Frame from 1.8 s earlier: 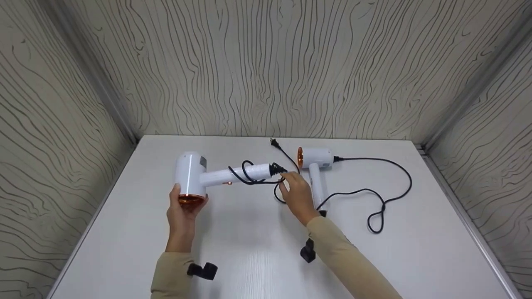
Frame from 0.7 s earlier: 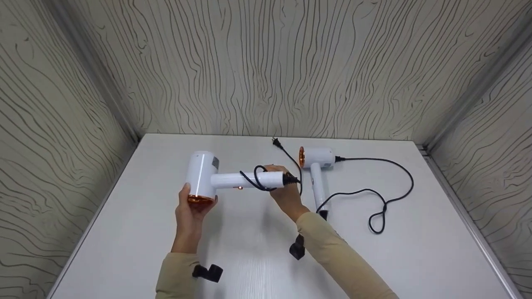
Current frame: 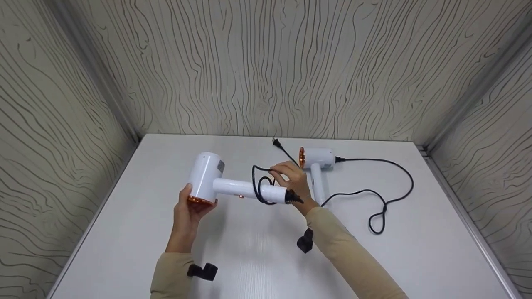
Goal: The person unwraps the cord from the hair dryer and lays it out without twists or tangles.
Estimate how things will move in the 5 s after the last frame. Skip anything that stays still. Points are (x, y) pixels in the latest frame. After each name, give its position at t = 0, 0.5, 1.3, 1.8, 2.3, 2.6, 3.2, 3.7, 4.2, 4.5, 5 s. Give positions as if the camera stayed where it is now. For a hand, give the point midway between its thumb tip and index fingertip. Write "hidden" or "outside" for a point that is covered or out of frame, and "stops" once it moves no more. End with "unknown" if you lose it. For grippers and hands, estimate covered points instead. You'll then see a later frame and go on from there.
white hair dryer with copper ring: (220, 185) (218, 187) (210, 183) (202, 179) (201, 177) (204, 174) (205, 172) (209, 172) (211, 173) stops
black hair dryer power cord: (267, 177) (271, 167) (274, 169) (273, 170) (273, 176) (272, 176) (271, 179) (266, 182) (270, 179) (273, 181) (274, 183)
left hand: (201, 189) (200, 191) (191, 192) (181, 193) (180, 190) (182, 186) (184, 182) (188, 183) (190, 184) stops
right hand: (277, 177) (285, 173) (289, 175) (290, 178) (287, 183) (285, 181) (283, 185) (275, 193) (283, 188) (291, 185) (294, 185)

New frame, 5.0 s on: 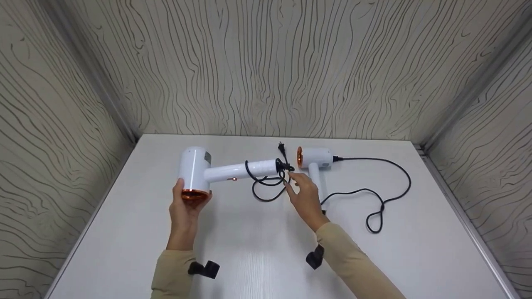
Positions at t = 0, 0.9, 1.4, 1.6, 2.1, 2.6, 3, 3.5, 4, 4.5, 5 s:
white hair dryer with copper ring: (212, 174) (212, 176) (213, 178) (213, 179) (212, 181) (210, 181) (207, 178) (202, 176) (198, 171) stops
black hair dryer power cord: (273, 184) (270, 186) (270, 188) (270, 187) (271, 173) (271, 170) (272, 175) (273, 178) (272, 177) (273, 182) (277, 184)
left hand: (191, 185) (192, 185) (194, 185) (195, 186) (194, 188) (192, 189) (188, 189) (182, 188) (179, 183) stops
right hand: (292, 185) (279, 194) (283, 190) (286, 187) (293, 176) (296, 171) (296, 177) (290, 190) (289, 192) (286, 208) (291, 214)

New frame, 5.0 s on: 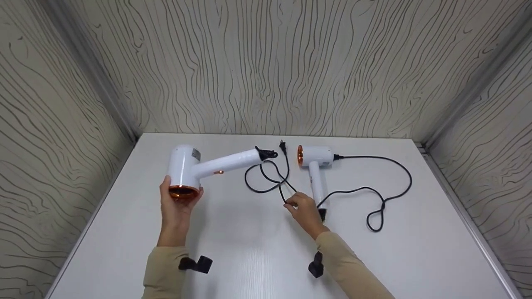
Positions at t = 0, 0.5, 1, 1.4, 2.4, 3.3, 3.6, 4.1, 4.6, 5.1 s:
white hair dryer with copper ring: (199, 170) (205, 171) (207, 173) (209, 174) (214, 176) (209, 178) (205, 178) (193, 178) (184, 185) (177, 189)
black hair dryer power cord: (278, 183) (278, 185) (279, 186) (279, 185) (280, 184) (280, 181) (280, 180) (282, 177) (287, 178) (288, 177)
left hand: (179, 181) (184, 182) (187, 183) (190, 183) (196, 185) (191, 187) (186, 186) (173, 188) (164, 195) (157, 199)
right hand: (291, 212) (294, 213) (293, 204) (288, 198) (287, 193) (299, 184) (301, 186) (312, 186) (321, 184) (325, 184)

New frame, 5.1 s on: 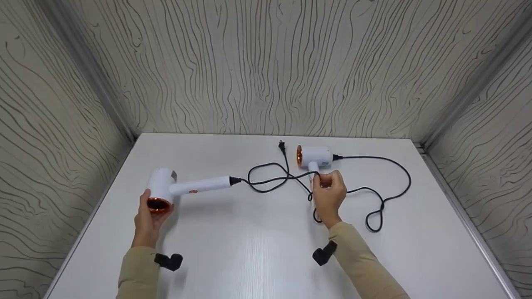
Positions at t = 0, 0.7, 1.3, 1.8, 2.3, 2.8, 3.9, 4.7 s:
white hair dryer with copper ring: (176, 189) (181, 193) (189, 193) stops
black hair dryer power cord: (288, 177) (287, 183) (287, 186) (287, 188) (285, 188) (284, 192) stops
left hand: (155, 200) (161, 203) (170, 202) (175, 202) (177, 203) (170, 205) (179, 213) (215, 211)
right hand: (325, 184) (310, 188) (310, 189) (306, 194) (301, 194) (295, 197) (293, 200) (292, 202)

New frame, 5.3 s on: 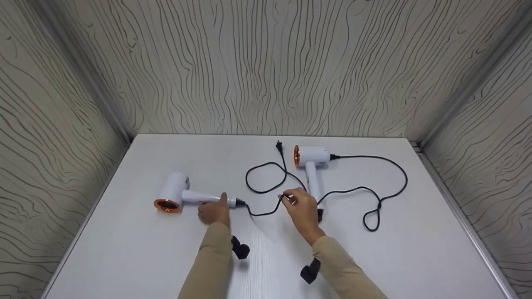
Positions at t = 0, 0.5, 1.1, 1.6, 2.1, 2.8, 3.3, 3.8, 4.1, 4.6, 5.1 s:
white hair dryer with copper ring: (189, 196) (190, 190) (193, 184) (194, 178) (192, 171) (189, 165) stops
black hair dryer power cord: (281, 194) (279, 194) (277, 192) (273, 191) (273, 190) (272, 190) (270, 183) (267, 181) (266, 181) (266, 181) (261, 178)
left hand: (221, 208) (222, 204) (223, 205) (219, 203) (209, 200) (196, 196) (187, 197) (201, 200) (227, 198) (251, 204) (243, 195)
right hand: (288, 202) (287, 202) (287, 203) (294, 198) (298, 191) (302, 190) (295, 186) (289, 183) (287, 181) (286, 181) (282, 191)

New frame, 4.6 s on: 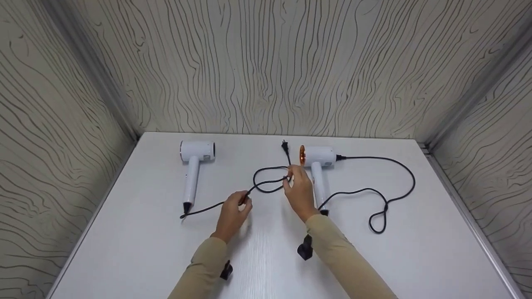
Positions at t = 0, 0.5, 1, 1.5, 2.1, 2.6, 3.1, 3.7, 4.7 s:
black hair dryer power cord: (271, 181) (266, 178) (265, 176) (265, 177) (261, 172) (268, 171) (280, 174) stops
left hand: (256, 204) (248, 195) (246, 193) (246, 194) (243, 191) (232, 193) (233, 196) (237, 195) (280, 216)
right hand: (292, 181) (287, 192) (275, 207) (268, 208) (269, 211) (294, 224) (302, 227) (308, 227) (379, 237)

